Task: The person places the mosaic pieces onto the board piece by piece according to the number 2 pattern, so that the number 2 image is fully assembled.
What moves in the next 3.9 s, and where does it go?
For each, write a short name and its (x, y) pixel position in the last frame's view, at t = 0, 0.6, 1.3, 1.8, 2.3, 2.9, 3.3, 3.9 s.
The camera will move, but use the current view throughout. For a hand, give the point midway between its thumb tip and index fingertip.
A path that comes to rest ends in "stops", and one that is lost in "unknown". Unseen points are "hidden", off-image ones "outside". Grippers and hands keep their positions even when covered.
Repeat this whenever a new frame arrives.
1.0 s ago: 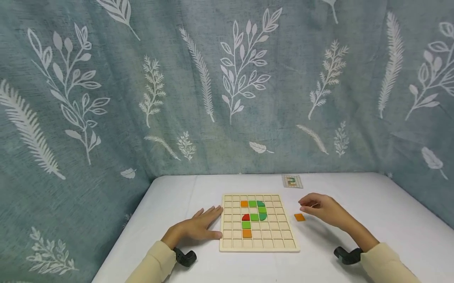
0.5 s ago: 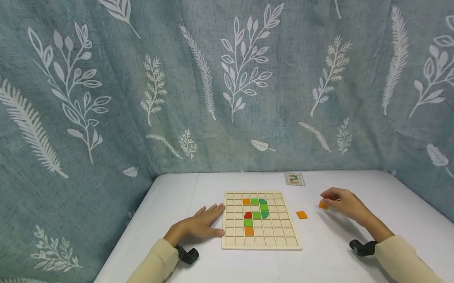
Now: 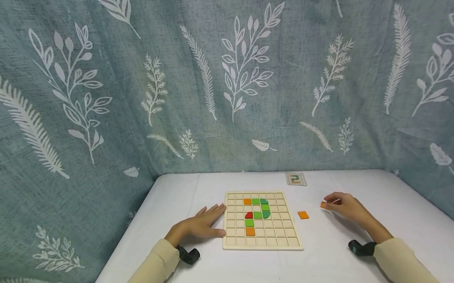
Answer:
orange square mosaic tile: (325, 205) (325, 205) (325, 203) (325, 202) (309, 202) (292, 207) (281, 212) (264, 220)
right hand: (325, 201) (324, 202) (323, 202) (323, 201) (309, 201) (292, 205) (281, 210) (266, 219)

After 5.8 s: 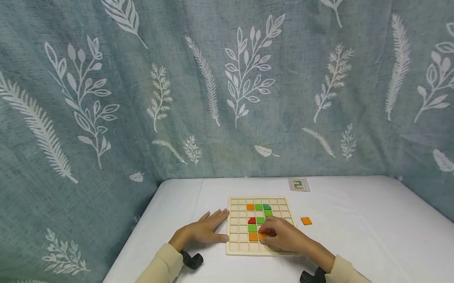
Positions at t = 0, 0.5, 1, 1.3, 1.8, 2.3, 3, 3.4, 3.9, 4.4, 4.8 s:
right hand: (263, 234) (263, 235) (263, 234) (263, 234) (263, 233) (267, 224) (300, 209) (307, 212) (308, 215) stops

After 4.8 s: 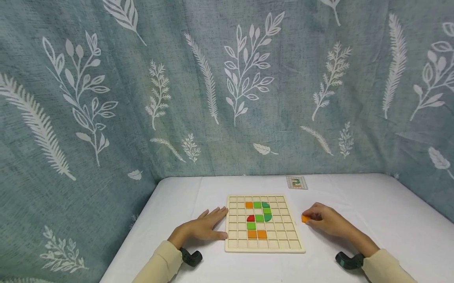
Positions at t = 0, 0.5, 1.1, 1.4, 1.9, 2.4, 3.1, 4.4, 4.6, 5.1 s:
orange square mosaic tile: (306, 219) (307, 219) (305, 218) (304, 217) (303, 216) (297, 216) (286, 216) (272, 226) (271, 227) (270, 230)
right hand: (306, 216) (308, 217) (305, 215) (304, 215) (303, 215) (297, 214) (288, 214) (273, 223) (273, 225) (273, 228)

